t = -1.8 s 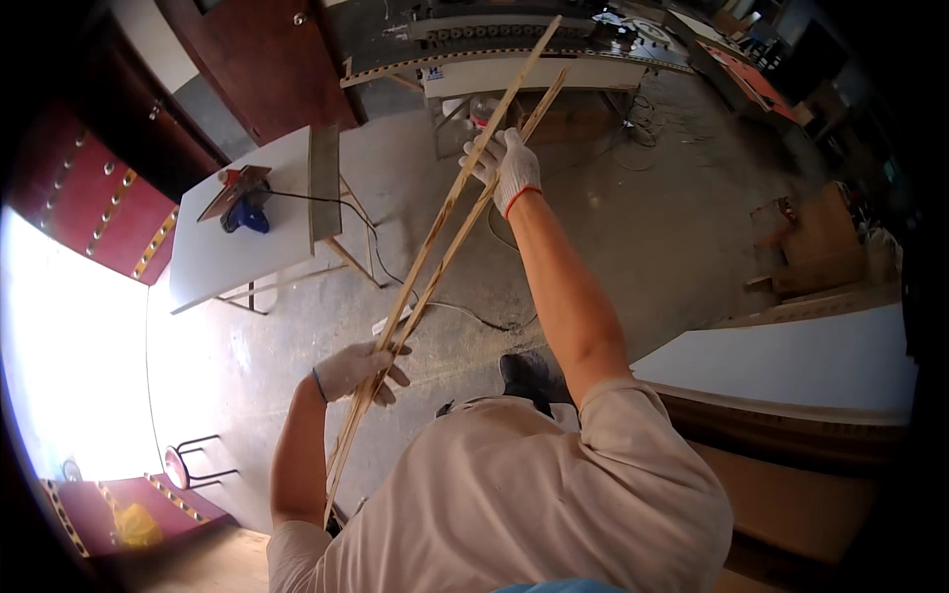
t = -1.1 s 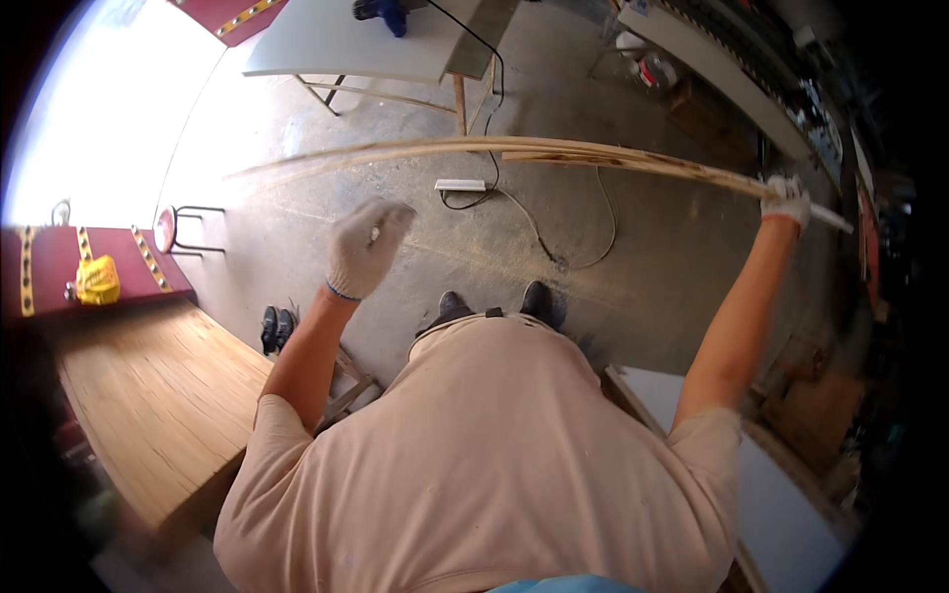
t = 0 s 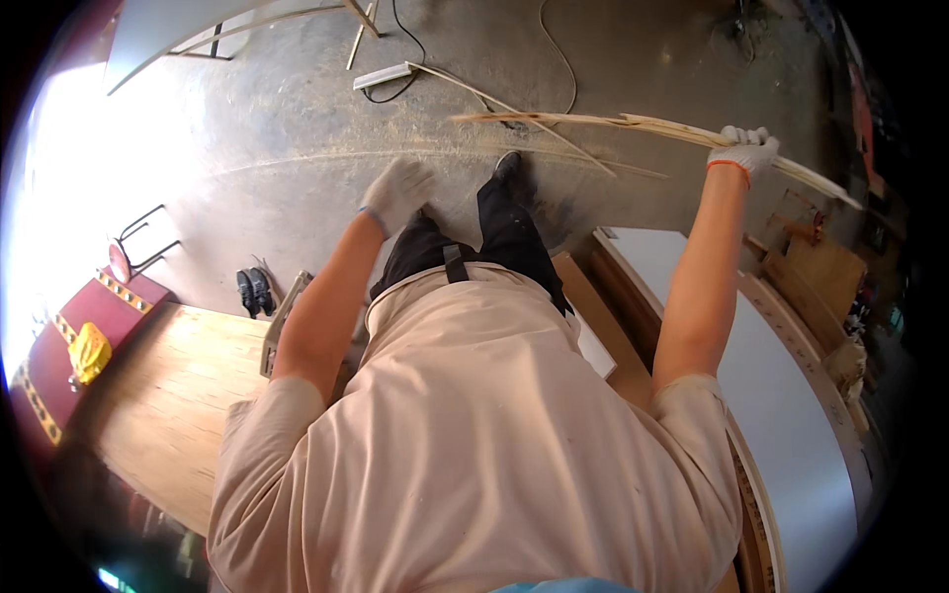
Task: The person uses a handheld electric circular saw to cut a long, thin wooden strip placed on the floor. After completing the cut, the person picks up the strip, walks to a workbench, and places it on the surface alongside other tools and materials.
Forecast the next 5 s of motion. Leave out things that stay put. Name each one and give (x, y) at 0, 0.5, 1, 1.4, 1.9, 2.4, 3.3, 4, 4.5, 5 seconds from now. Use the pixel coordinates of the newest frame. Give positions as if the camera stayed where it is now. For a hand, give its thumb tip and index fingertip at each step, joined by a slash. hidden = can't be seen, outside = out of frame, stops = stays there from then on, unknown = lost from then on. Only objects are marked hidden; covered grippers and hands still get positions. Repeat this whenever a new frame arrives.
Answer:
bundle of thin wooden strips: (660, 127) (594, 114) (577, 142) (571, 171) (582, 176) (658, 149) (810, 176) (782, 181) (827, 166) (833, 132)
long thin wooden strip: (516, 113) (516, 113) (516, 113) (516, 113) (504, 119) (616, 57) hidden hidden hidden hidden
flat thin wooden strip: (590, 159) (590, 159) (590, 159) (590, 159) (547, 148) hidden hidden hidden hidden hidden
short pale wooden strip: (359, 37) (359, 37) (359, 37) (359, 37) (357, 37) (411, 39) hidden hidden hidden hidden
left hand: (407, 168)/(419, 164) (371, 186)/(371, 196) (330, 72)/(331, 69) (318, 49)/(313, 51) (309, 50)/(304, 56) (344, 90)/(340, 96) (664, 55)/(651, 50) (748, 19)/(743, 20) (770, 56)/(765, 53) (818, 45)/(816, 43)
right hand: (767, 129)/(757, 136) (603, 141)/(601, 152) (565, 148)/(555, 153) (570, 169)/(566, 179) (579, 169)/(581, 183) (665, 140)/(659, 144) (786, 196)/(781, 196) (771, 195)/(767, 198) (822, 177)/(819, 183) (827, 143)/(823, 146)

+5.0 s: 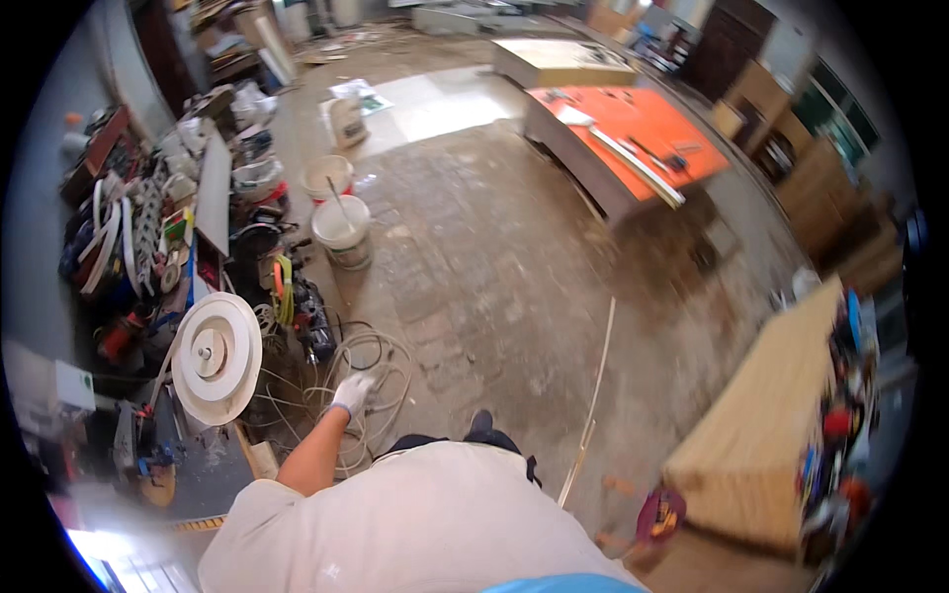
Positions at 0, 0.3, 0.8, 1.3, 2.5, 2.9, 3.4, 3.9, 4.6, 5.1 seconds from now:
bundle of thin wooden strips: (587, 433) (608, 312) (583, 220) (457, 19) hidden hidden hidden hidden hidden hidden
pair of long white boards: (638, 165) (638, 165) (638, 165) (638, 165) (638, 165) (638, 165) (638, 165) (651, 178) (653, 161) (640, 134)
left hand: (384, 395)/(385, 393) (358, 454)/(358, 458) (435, 154)/(435, 161) (450, 204)/(448, 210) (465, 157)/(464, 161) (524, 176)/(520, 181) (575, 172)/(572, 176) (606, 150)/(602, 153) (633, 163)/(627, 171) (636, 152)/(633, 158)
right hand: (558, 511)/(557, 520) (594, 370)/(607, 383) (576, 248)/(585, 256) (455, 11)/(461, 10) (588, 223)/(583, 228) (643, 283)/(641, 287) (673, 240)/(670, 246) (687, 218)/(686, 231) (685, 199)/(683, 208) (677, 172)/(673, 181)

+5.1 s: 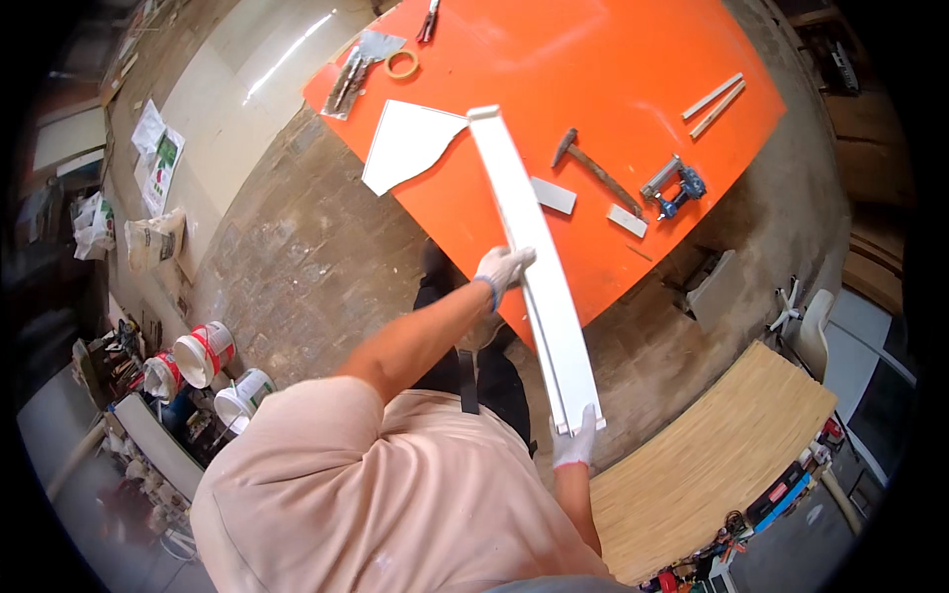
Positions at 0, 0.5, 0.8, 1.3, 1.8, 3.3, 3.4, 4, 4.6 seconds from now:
pair of long white boards: (534, 259) (523, 155) (509, 152) (430, 87) stops
white curved-edge panel offcut: (408, 142) (414, 142) (412, 144) (282, 152) (325, 276) (323, 281) (327, 251) hidden hidden
left hand: (531, 255)/(526, 257) (380, 172)/(352, 178) (380, 175)/(384, 182) (263, 222)/(275, 211) (299, 325)/(303, 324) (322, 300)/(331, 300) (324, 263)/(330, 259) (158, 198)/(165, 195) (300, 238)/(299, 247)
right hand: (592, 409)/(583, 400) (539, 283)/(532, 280) (499, 283)/(494, 282) (355, 193)/(347, 203) (560, 213)/(562, 187) (418, 260)/(420, 270) (369, 217)/(370, 228) (298, 194)/(311, 178) (571, 414)/(565, 419)

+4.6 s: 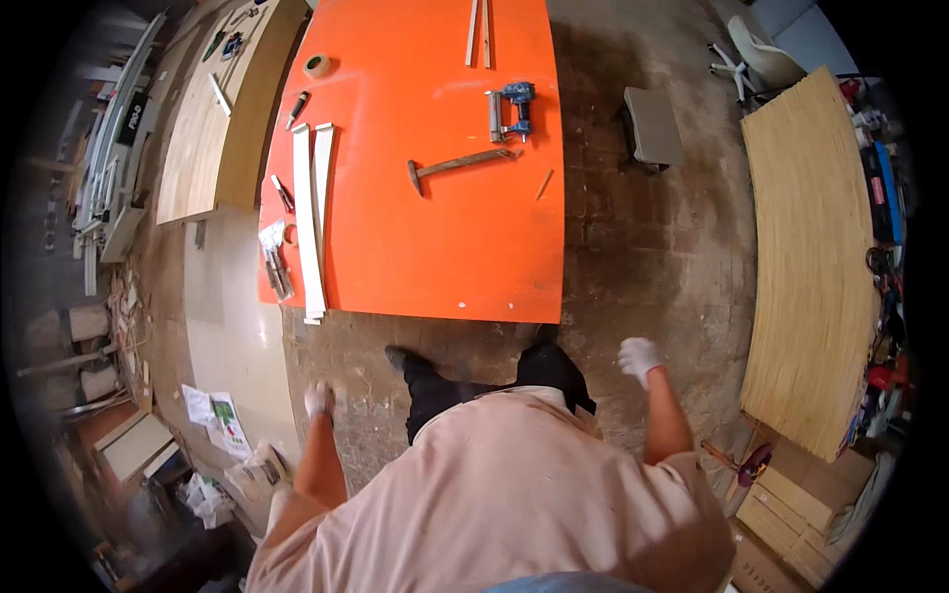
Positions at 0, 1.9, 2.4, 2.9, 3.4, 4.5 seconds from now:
wooden-handled hammer: (457, 163) (457, 163) (457, 163) (459, 174) (473, 208) hidden
blue nail gun: (512, 113) (512, 113) (517, 117) (569, 102) (765, 225) (666, 386)
left hand: (327, 382)/(331, 388) (544, 196)/(558, 199) (488, 187)/(492, 193) (477, 178)/(480, 196) (480, 224)/(473, 248) (891, 166)/(889, 160)
right hand: (627, 340)/(626, 349) (657, 152)/(662, 163) (524, 120)/(534, 127) (571, 105)/(578, 108) (765, 215)/(774, 222) (667, 367)/(664, 372)

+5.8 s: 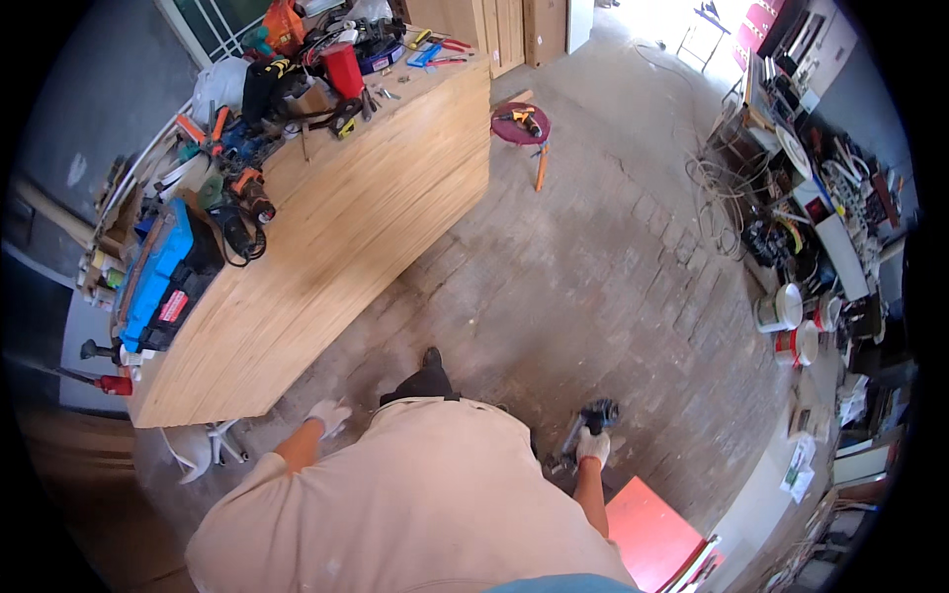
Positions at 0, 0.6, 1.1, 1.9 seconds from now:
blue nail gun: (590, 427) (495, 104) (422, 77) (365, 101)
left hand: (348, 411)/(342, 419) (376, 299)/(379, 303) (367, 280)/(365, 290) (435, 242)/(428, 245)
right hand: (586, 428)/(590, 436) (500, 79)/(496, 90) (431, 43)/(438, 58) (616, 244)/(621, 255)

